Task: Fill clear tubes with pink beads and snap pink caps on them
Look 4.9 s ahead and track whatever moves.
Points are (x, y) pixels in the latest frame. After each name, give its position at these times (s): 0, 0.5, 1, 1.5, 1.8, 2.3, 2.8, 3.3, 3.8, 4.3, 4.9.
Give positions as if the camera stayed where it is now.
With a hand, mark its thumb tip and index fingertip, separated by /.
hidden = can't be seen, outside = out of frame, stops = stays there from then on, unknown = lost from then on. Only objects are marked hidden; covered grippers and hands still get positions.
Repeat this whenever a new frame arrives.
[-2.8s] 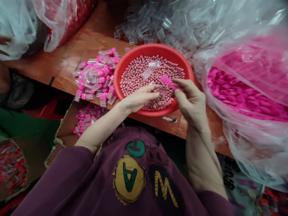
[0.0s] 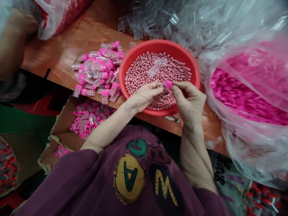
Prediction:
clear plastic tube: (163, 89) (166, 94) (167, 93) (167, 96) (165, 95) (159, 91) (93, 104) hidden hidden hidden hidden
pink plastic cap: (168, 85) (170, 91) (172, 90) (171, 92) (168, 91) (161, 87) (95, 99) hidden hidden hidden hidden
clear plastic tube: (156, 85) (156, 85) (156, 85) (156, 85) (156, 85) (156, 85) (155, 86) (161, 86) (167, 92) (172, 87) (168, 97)
left hand: (168, 86)/(168, 87) (174, 92)/(173, 91) (173, 92)/(173, 92) (176, 93)/(174, 93) (175, 91)/(174, 92) (164, 87)/(165, 88) (96, 99)/(94, 96) (154, 90)/(158, 91) (162, 96)/(162, 95) (175, 90)/(171, 91) (173, 87)/(174, 95)
right hand: (173, 85)/(171, 84) (172, 93)/(170, 95) (168, 98)/(171, 89) (158, 101)/(169, 89) (155, 99)/(165, 89) (151, 99)/(156, 87) (156, 86)/(151, 87) (155, 91)/(157, 83) (219, 93)/(213, 91) (212, 96)/(214, 92) (176, 88)/(175, 85)

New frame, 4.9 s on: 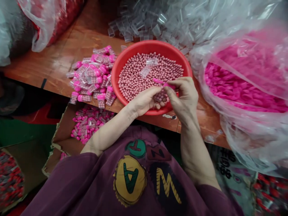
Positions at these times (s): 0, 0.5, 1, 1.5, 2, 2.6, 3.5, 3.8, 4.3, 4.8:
pink plastic cap: (165, 84) (164, 87) (168, 83) (166, 88) (167, 86) (166, 83) (162, 84) (162, 87) (168, 97) (166, 88)
left hand: (165, 85)/(166, 93) (162, 86)/(164, 96) (163, 86)/(165, 93) (161, 88)/(162, 95) (161, 85)/(161, 94) (164, 90)/(164, 91) (165, 90)/(164, 89) (163, 92)/(163, 90) (173, 99)/(168, 98) (167, 91)/(164, 87)
right hand: (168, 86)/(167, 83) (169, 91)/(167, 88) (175, 90)/(170, 86) (168, 93)/(169, 91) (169, 91)/(170, 89) (169, 87)/(168, 86) (167, 89)/(165, 89) (165, 92)/(161, 93) (169, 82)/(165, 79) (155, 102)/(165, 85)

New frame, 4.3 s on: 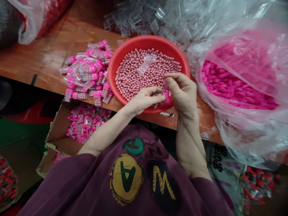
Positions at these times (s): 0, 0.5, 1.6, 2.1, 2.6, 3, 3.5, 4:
clear plastic tube: (160, 97) (158, 90) (162, 97) (159, 91) (156, 88) (155, 89) (157, 90) (153, 90)
pink plastic cap: (166, 95) (165, 86) (168, 93) (163, 86) (161, 84) (160, 85) (161, 85) (158, 86)
left hand: (171, 97)/(166, 95) (165, 89)/(163, 84) (165, 101)/(162, 99) (166, 90)/(168, 89) (170, 87)/(164, 90) (171, 83)/(162, 90) (171, 85)/(162, 89) (159, 91)/(160, 89)
right hand: (168, 79)/(164, 76) (153, 99)/(163, 82) (169, 95)/(166, 89) (167, 92)/(164, 80) (164, 88)/(162, 81) (163, 88)/(159, 84) (150, 97)/(159, 80) (149, 97)/(157, 81)

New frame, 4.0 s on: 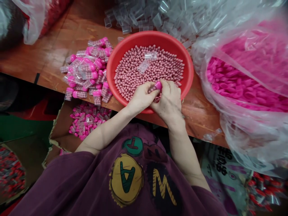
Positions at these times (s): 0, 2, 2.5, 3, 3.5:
clear plastic tube: (144, 66) (148, 86) (153, 78) (156, 82) (155, 91)
right hand: (148, 96)/(157, 79) (147, 89)/(147, 87) (185, 86)/(180, 76) (173, 82)/(169, 75) (159, 94)/(155, 85)

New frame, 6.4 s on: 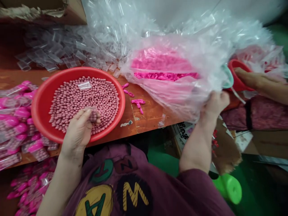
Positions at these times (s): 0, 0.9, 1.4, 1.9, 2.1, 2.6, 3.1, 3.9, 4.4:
left hand: (94, 108)/(95, 109) (94, 107)/(95, 109) (94, 106)/(95, 108) (94, 105)/(95, 108) (93, 105)/(95, 108) (93, 106)/(95, 107) (91, 104)/(94, 106) (100, 112)/(102, 107) (100, 113)/(103, 110)

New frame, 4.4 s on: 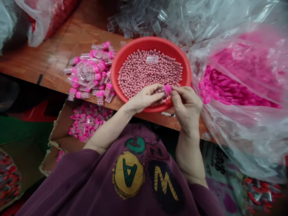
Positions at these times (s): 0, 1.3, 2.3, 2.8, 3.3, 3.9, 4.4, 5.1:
pink plastic cap: (168, 89) (161, 85) hidden hidden hidden hidden hidden hidden
clear plastic tube: (152, 59) (152, 59) (150, 80) (142, 64) (152, 70) (158, 88) (159, 88) (157, 90)
pink plastic cap: hidden hidden hidden hidden (187, 99) (193, 84) (165, 82) (164, 88)
left hand: (170, 92)/(168, 92) (167, 86)/(163, 87) (148, 84)/(152, 84) (137, 68)/(141, 73) (156, 77)/(157, 74) (160, 82)/(163, 81) (161, 88)/(163, 85) (162, 89)/(162, 89)
right hand: (172, 92)/(168, 87) (154, 92)/(160, 83) (152, 84)/(149, 85) (185, 94)/(184, 86) (185, 97)/(183, 95) (195, 81)/(197, 74) (165, 81)/(163, 78) (164, 89)/(161, 86)

